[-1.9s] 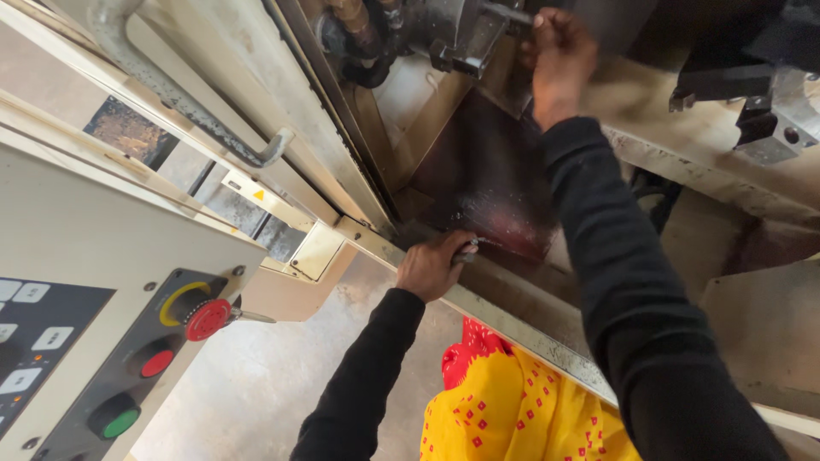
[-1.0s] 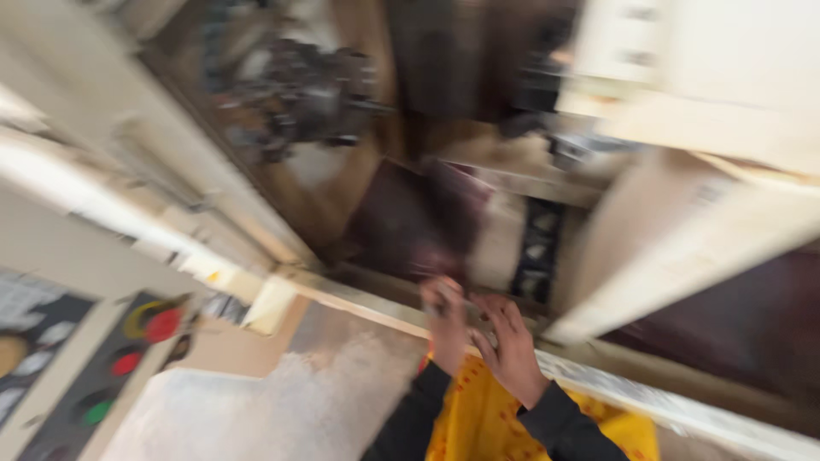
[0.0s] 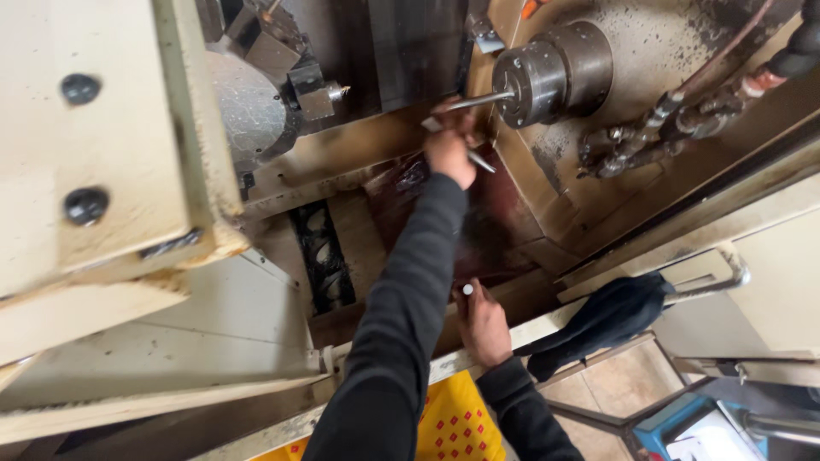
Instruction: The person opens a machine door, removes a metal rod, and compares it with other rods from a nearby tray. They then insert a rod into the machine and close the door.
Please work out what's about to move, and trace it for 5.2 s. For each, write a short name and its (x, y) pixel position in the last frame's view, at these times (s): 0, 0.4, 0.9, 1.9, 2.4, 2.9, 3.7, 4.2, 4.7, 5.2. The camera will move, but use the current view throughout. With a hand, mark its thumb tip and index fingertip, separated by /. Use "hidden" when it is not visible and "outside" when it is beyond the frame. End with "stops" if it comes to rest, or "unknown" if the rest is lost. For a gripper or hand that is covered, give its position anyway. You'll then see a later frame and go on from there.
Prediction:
shiny steel rod: (464, 149) (382, 306) (408, 353) (404, 354) (403, 361) (405, 357) (409, 349) (410, 347) (411, 346) (414, 340)
shiny steel rod: (468, 291) (467, 283) (456, 295) hidden hidden hidden (493, 95) stops
machined steel rod: (478, 101) (392, 308) (406, 354) (403, 347) (401, 354) (402, 351) (405, 343) stops
left hand: (444, 94)/(452, 89) (396, 293)/(402, 293) (410, 356)/(410, 339) (411, 356)/(404, 342) (410, 359)/(405, 346) (410, 358)/(407, 346) (415, 348)/(409, 335) (414, 347)/(410, 339) (417, 344)/(410, 337) (415, 344)/(415, 329)
right hand: (458, 295)/(468, 278) (458, 290)/(467, 285) (449, 295)/(455, 260) unknown

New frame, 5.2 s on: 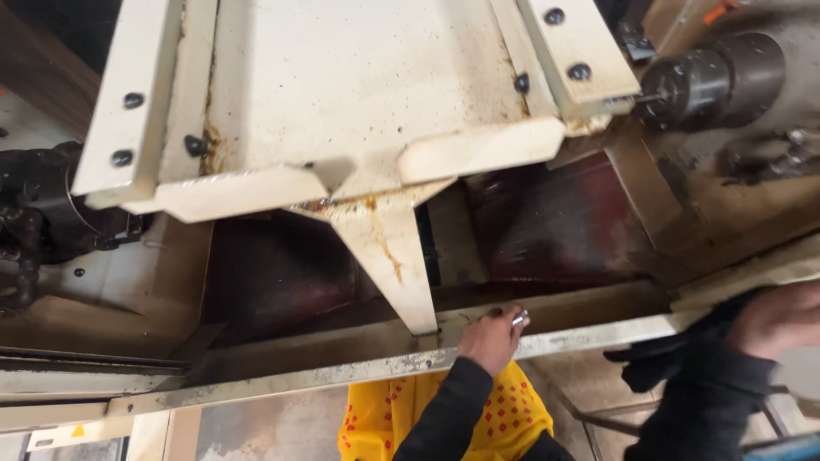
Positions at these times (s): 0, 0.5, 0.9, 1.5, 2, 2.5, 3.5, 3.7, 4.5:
shiny steel rod: (518, 320) (522, 316) (460, 379) outside outside outside (154, 398) (241, 401) (392, 403)
machined steel rod: (523, 314) (526, 310) (472, 362) hidden hidden hidden (152, 376) (243, 377) (404, 389)
cream sliding machine door with windows: (77, 382) (77, 382) (77, 382) (77, 382) (77, 382) outside (62, 356) (92, 347) (201, 283)
cream sliding machine door with windows: (762, 275) (758, 273) (640, 250) (501, 251) (474, 263) (505, 255) (528, 240) (542, 231) (611, 258)
dark cloth rag: (673, 352) (673, 352) (531, 368) (480, 369) (476, 364) (477, 360) (477, 376) (480, 371) (546, 405)
left hand: (520, 324)/(519, 311) (528, 317)/(525, 305) (475, 369)/(474, 350) outside outside outside (171, 367)/(177, 359) (258, 371)/(262, 364) (426, 390)/(422, 376)
right hand: (764, 274)/(809, 270) (715, 293)/(785, 285) (549, 321)/(553, 304) (474, 319)/(481, 310) (472, 319)/(469, 308) (475, 320)/(471, 302) (468, 330)/(465, 310) (467, 331)/(466, 315) (437, 358)/(452, 333)

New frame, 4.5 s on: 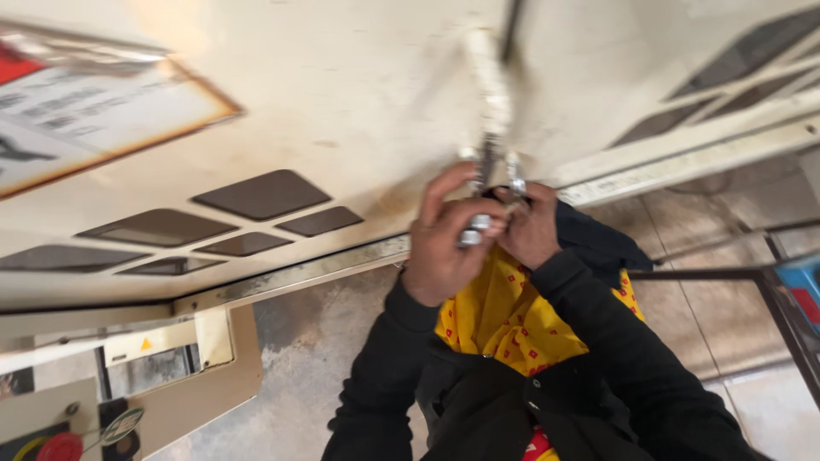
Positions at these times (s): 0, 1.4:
shiny steel rod: (470, 237) (582, 191)
machined steel rod: (480, 223) (807, 305)
cream sliding machine door with windows: (256, 154) (348, 175)
cream sliding machine door with windows: (666, 83) (568, 73)
dark cloth rag: (592, 243) (559, 241)
left hand: (502, 221)/(497, 208) (572, 202)/(571, 198)
right hand: (483, 218)/(498, 191) (776, 317)/(807, 321)

